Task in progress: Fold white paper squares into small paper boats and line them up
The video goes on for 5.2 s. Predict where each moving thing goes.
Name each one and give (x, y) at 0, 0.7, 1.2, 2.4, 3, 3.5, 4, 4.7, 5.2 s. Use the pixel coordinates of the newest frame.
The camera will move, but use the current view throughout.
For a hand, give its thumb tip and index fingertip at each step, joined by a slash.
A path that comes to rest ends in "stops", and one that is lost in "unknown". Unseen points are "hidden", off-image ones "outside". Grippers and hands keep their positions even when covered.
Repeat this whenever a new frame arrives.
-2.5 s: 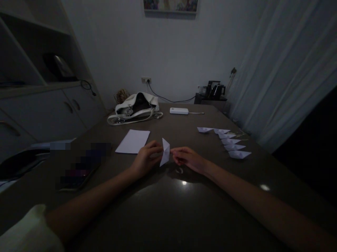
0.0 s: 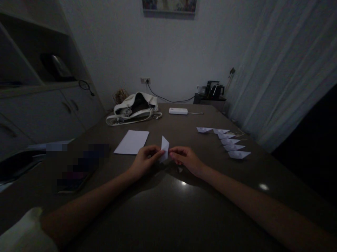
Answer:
white paper boat: (165, 150) (168, 153) (165, 151) (167, 154) (167, 155) (168, 154) (172, 154) (171, 161) (169, 161)
left hand: (166, 151)/(163, 156) (167, 154)/(165, 159) (167, 153)/(164, 158) (167, 157)/(165, 150) (164, 157)/(165, 155) (164, 157)/(165, 157) (168, 159)/(167, 152) (169, 159)/(170, 161) (171, 161)/(170, 161)
right hand: (170, 154)/(168, 153) (171, 155)/(175, 158) (170, 156)/(168, 156) (173, 150)/(175, 157) (170, 154)/(169, 159) (171, 152)/(172, 158) (176, 148)/(175, 151) (173, 152)/(174, 156) (170, 157)/(170, 158)

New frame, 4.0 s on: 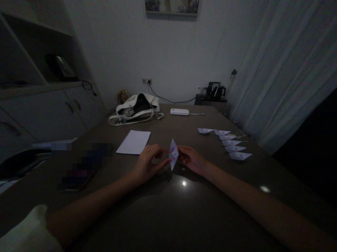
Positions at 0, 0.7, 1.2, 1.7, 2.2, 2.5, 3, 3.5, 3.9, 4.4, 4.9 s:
white paper boat: (173, 155) (172, 161) (170, 162) (171, 165) (171, 166) (171, 164) (169, 162) stops
left hand: (169, 159)/(169, 152) (171, 159)/(172, 161) (172, 161)/(171, 161) (173, 164)/(171, 163) (173, 165)/(171, 164) (172, 162)/(170, 164) (171, 159)/(169, 164) (171, 158)/(168, 162) stops
right hand: (177, 148)/(177, 152) (174, 153)/(176, 156) (172, 157)/(171, 158) (173, 154)/(173, 158) (173, 154)/(171, 158) (171, 161)/(169, 159) (171, 158)/(173, 163) stops

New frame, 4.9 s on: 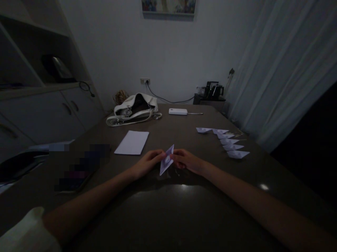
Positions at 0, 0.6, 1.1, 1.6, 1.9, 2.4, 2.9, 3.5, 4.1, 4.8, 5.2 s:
white paper boat: (167, 160) (166, 162) (169, 151) (170, 153) (170, 153) (169, 154) (167, 154) (177, 147) (207, 132) (207, 133) (206, 135)
left hand: (166, 154)/(165, 162) (166, 153)/(163, 163) (160, 146)/(159, 148) (166, 155)/(166, 152) (167, 158)/(166, 155) (161, 156)/(165, 154) (161, 155)/(164, 154) (163, 153)/(163, 148) (166, 154)/(165, 153) stops
right hand: (170, 156)/(171, 161) (174, 150)/(175, 151) (178, 144)/(179, 148) (177, 146)/(180, 146) (179, 147)/(180, 144) (178, 148)/(179, 147) (180, 156)/(176, 155) (191, 144)/(188, 145) (215, 131)/(214, 131) (215, 134)/(213, 133) (214, 134)/(212, 134)

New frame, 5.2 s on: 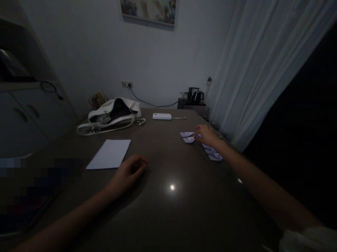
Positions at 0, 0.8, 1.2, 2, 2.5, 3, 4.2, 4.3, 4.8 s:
white paper sheet: (110, 154) (110, 154) (110, 154) (110, 154) (109, 154) (108, 154) (120, 132) (128, 125) (152, 152)
left hand: (147, 165)/(148, 164) (146, 165)/(148, 164) (152, 179)/(152, 183) (161, 214)/(152, 206) (161, 211)/(151, 206) (160, 211)/(152, 205) (157, 196)/(152, 197) (152, 178)/(153, 180) (137, 155)/(139, 160)
right hand: (197, 138)/(194, 139) (196, 140)/(194, 139) (172, 148)/(169, 148) (109, 171)/(111, 162) (114, 169)/(110, 162) (111, 167)/(111, 161) (125, 130)/(122, 128) (134, 125)/(132, 124) (158, 164)/(157, 160)

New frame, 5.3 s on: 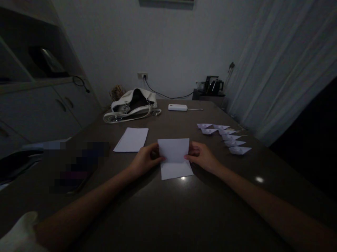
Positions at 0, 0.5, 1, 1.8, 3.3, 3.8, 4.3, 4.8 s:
white paper sheet: (175, 158) (175, 166) (175, 168) stops
left hand: (165, 158)/(164, 153) (159, 158)/(167, 160) (161, 165)/(169, 169) (166, 171)/(173, 168) (168, 168)/(173, 167) (167, 168)/(180, 162) (166, 166)/(174, 160) (159, 158)/(160, 160)
right hand: (184, 158)/(184, 152) (191, 157)/(190, 161) (192, 162)/(182, 164) (185, 164)/(177, 158) (183, 168)/(174, 159) (186, 162)/(184, 162) stops

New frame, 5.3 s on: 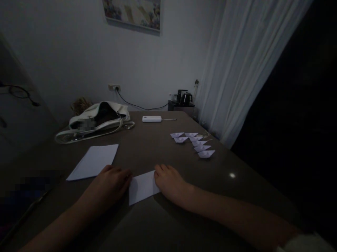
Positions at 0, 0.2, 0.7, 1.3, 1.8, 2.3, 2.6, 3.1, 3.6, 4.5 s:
white paper sheet: (144, 187) (144, 187) (146, 187) (140, 190) (139, 191) (144, 193) (144, 192) (145, 181) (145, 180) (145, 183)
left hand: (131, 177)/(130, 181) (132, 180)/(133, 181) (136, 182)/(138, 178) (137, 183)/(136, 179) (136, 182)/(138, 177) (136, 180)/(137, 181) (136, 176)/(134, 182) (131, 169)/(126, 181) (131, 169)/(127, 180) (137, 178)/(130, 177)
right hand: (159, 178)/(157, 179) (158, 178)/(158, 179) (161, 175)/(158, 176) (147, 190)/(137, 179) (144, 198)/(138, 177) (149, 177)/(149, 181) (149, 175)/(150, 180) (154, 164)/(158, 175) (154, 163)/(156, 174) (153, 172)/(158, 171)

